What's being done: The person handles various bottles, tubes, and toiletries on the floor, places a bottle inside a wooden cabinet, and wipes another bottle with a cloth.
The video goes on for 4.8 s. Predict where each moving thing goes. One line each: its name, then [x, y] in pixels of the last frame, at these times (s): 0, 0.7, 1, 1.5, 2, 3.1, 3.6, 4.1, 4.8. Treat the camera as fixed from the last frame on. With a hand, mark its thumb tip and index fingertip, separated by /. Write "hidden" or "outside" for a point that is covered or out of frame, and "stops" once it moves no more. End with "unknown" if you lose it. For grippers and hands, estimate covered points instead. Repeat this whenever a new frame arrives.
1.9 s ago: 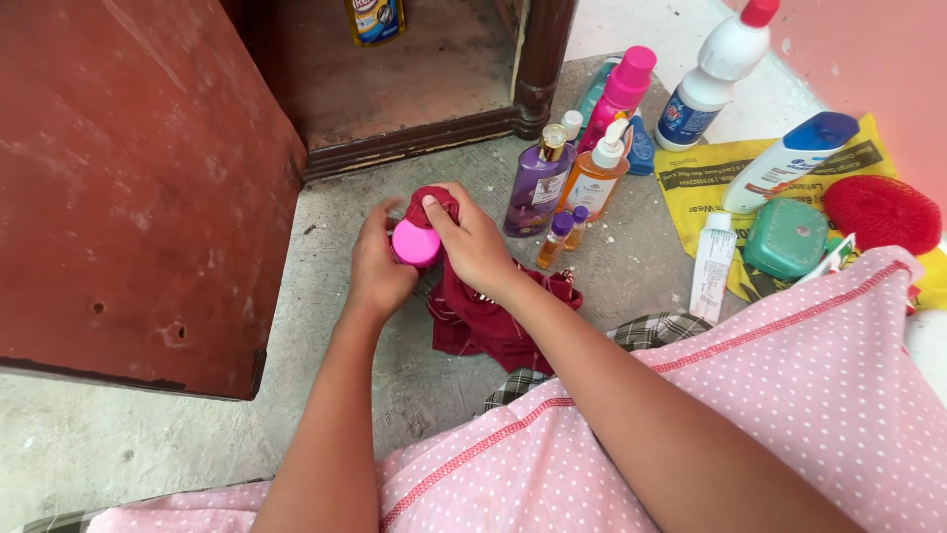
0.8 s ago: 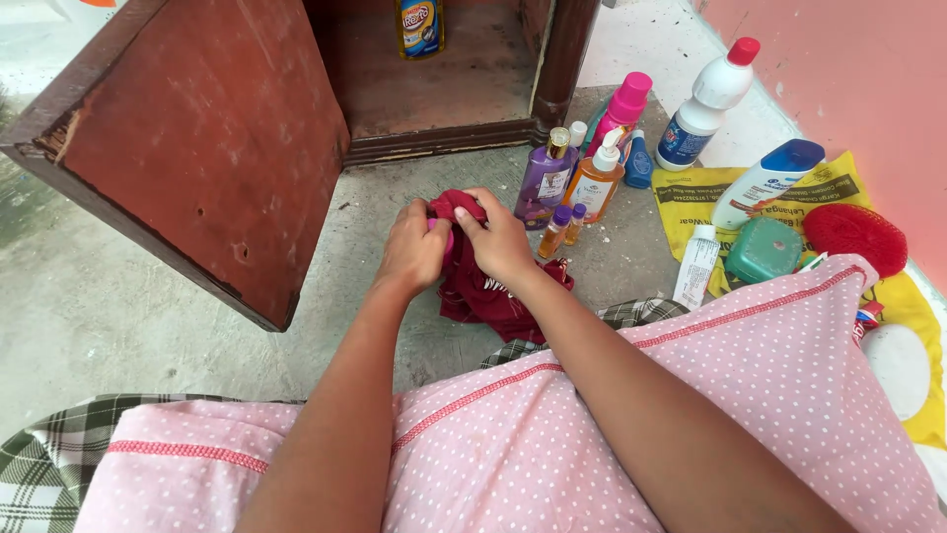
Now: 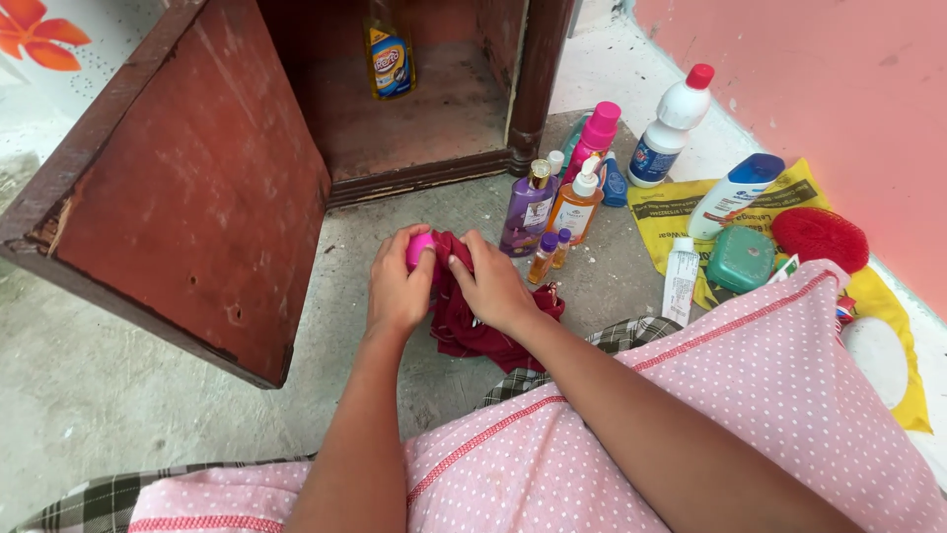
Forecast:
pink Vanish bottle: [422, 253] [425, 265] [417, 261] [430, 275] [408, 243] [418, 253] [389, 218] [410, 214] [462, 221]
left hand: [426, 250]/[423, 227] [422, 244]/[410, 231] [418, 240]/[389, 250] [427, 247]/[427, 227] [415, 252]/[397, 219] [439, 239]/[400, 228] [382, 170]/[366, 169] [434, 213]/[389, 180] [479, 213]/[443, 189]
right hand: [452, 258]/[463, 244] [471, 250]/[484, 245] [430, 290]/[443, 266] [471, 275]/[485, 260] [439, 259]/[444, 243] [455, 264]/[461, 248] [452, 232]/[452, 229] [473, 231]/[459, 236] [503, 204]/[486, 212]

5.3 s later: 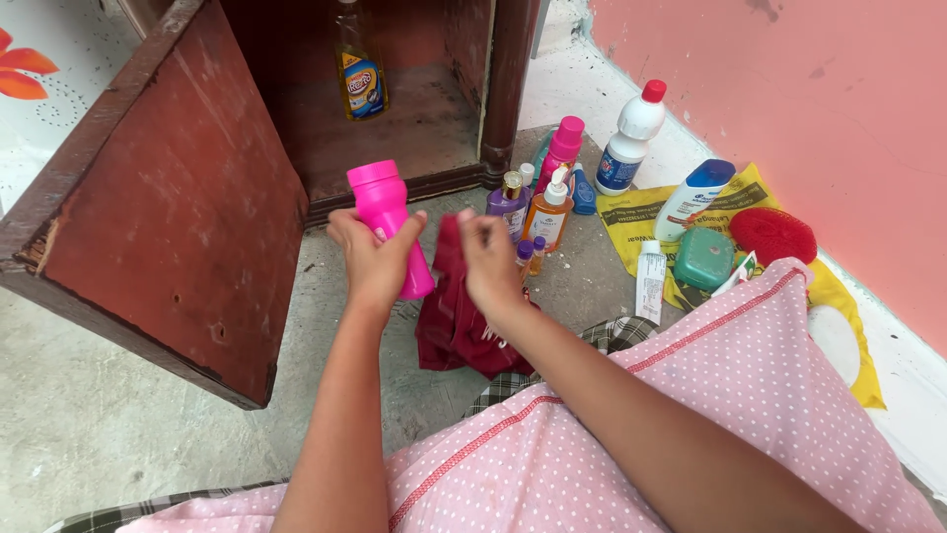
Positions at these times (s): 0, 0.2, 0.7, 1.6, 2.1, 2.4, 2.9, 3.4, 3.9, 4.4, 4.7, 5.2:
pink Vanish bottle: [392, 230] [410, 214] [387, 218] [399, 190] [436, 199] [375, 182] [406, 193] [424, 204] [420, 203] [427, 225] [398, 223] [388, 241]
maroon cloth with white lettering: [459, 318] [455, 317] [453, 332] [448, 323] [463, 324] [449, 313] [455, 308] [461, 310] [479, 292] [477, 327] [458, 323] [469, 325]
left hand: [418, 208]/[366, 204] [412, 201]/[414, 196] [354, 195]/[380, 200] [384, 181]/[375, 175] [454, 202]/[413, 209] [374, 170]/[368, 180] [429, 186]/[390, 175] [438, 197]/[409, 181] [424, 188]/[427, 193] [433, 207]/[419, 221] [384, 199]/[383, 213] [378, 191]/[373, 206]
right hand: [472, 212]/[468, 226] [462, 215]/[460, 198] [439, 248]/[438, 244] [422, 245]/[404, 232] [448, 236]/[451, 213] [429, 223]/[429, 194] [463, 221]/[443, 219] [478, 221]/[459, 222] [491, 195]/[492, 183] [452, 230]/[443, 217] [440, 240]/[419, 227] [429, 237]/[420, 224]

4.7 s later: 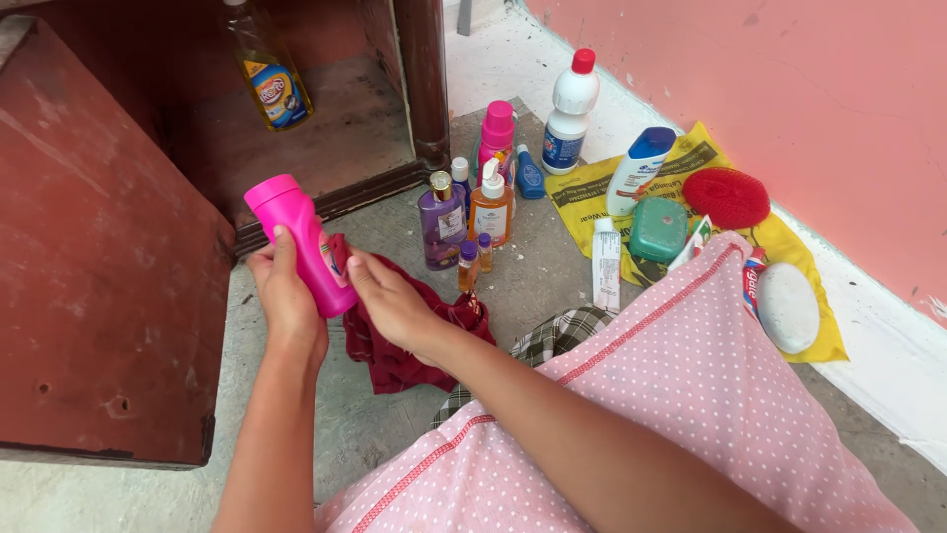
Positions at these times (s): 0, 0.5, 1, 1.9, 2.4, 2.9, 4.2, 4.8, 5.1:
pink Vanish bottle: [305, 247] [295, 270] [282, 275] [244, 286] [114, 330] [200, 263] [275, 249] [233, 238] [249, 225]
maroon cloth with white lettering: [392, 343] [398, 347] [395, 354] [370, 365] [250, 398] [301, 369] [332, 340] [347, 336] [344, 332]
left hand: [280, 226]/[288, 238] [268, 219]/[273, 234] [216, 240]/[262, 238] [179, 240]/[205, 252] [6, 277]/[48, 297] [118, 204]/[151, 225] [225, 228]/[257, 224] [196, 230]/[186, 221] [253, 223]/[243, 214]
right hand: [353, 260]/[333, 246] [335, 260]/[326, 247] [313, 263]/[301, 243] [267, 268]/[248, 237] [112, 295]/[92, 258] [205, 234]/[189, 200] [296, 232]/[289, 210] [302, 259]/[305, 243] [313, 245]/[305, 245]

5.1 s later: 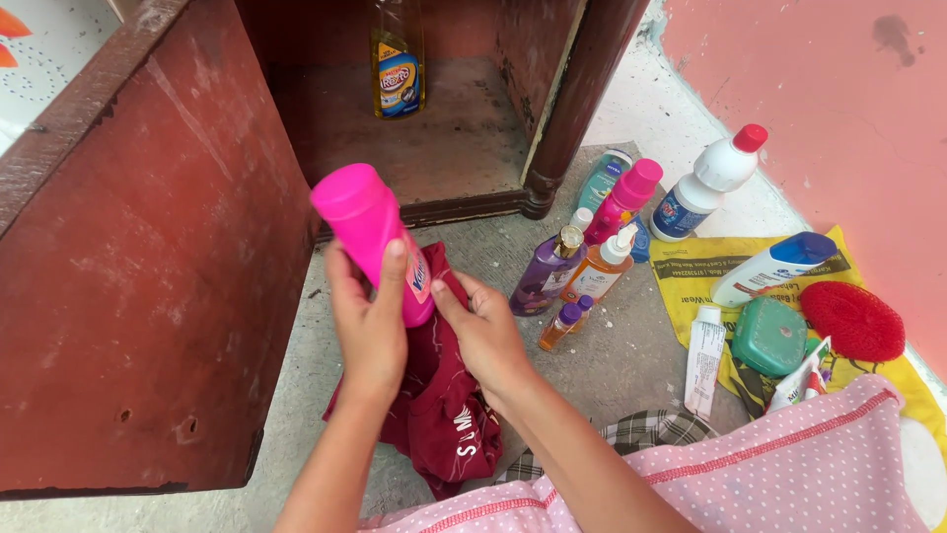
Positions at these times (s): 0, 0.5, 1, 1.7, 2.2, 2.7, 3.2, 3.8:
pink Vanish bottle: [379, 246] [386, 276] [401, 285] [411, 306] [423, 321] [389, 300] [370, 284] [366, 282]
maroon cloth with white lettering: [436, 392] [436, 414] [439, 429] [454, 485] [460, 492] [447, 454] [437, 433] [432, 431]
left hand: [388, 248]/[372, 229] [362, 254]/[384, 249] [375, 264]/[407, 258] [367, 279]/[412, 266] [417, 302]/[425, 269] [371, 290]/[402, 259] [351, 275]/[372, 254] [336, 280]/[322, 242]
right hand: [434, 284]/[418, 276] [432, 276]/[422, 241] [452, 296]/[425, 282] [479, 373]/[473, 331] [473, 339]/[474, 281] [438, 298]/[435, 255] [446, 310]/[421, 301] [437, 311]/[412, 297]

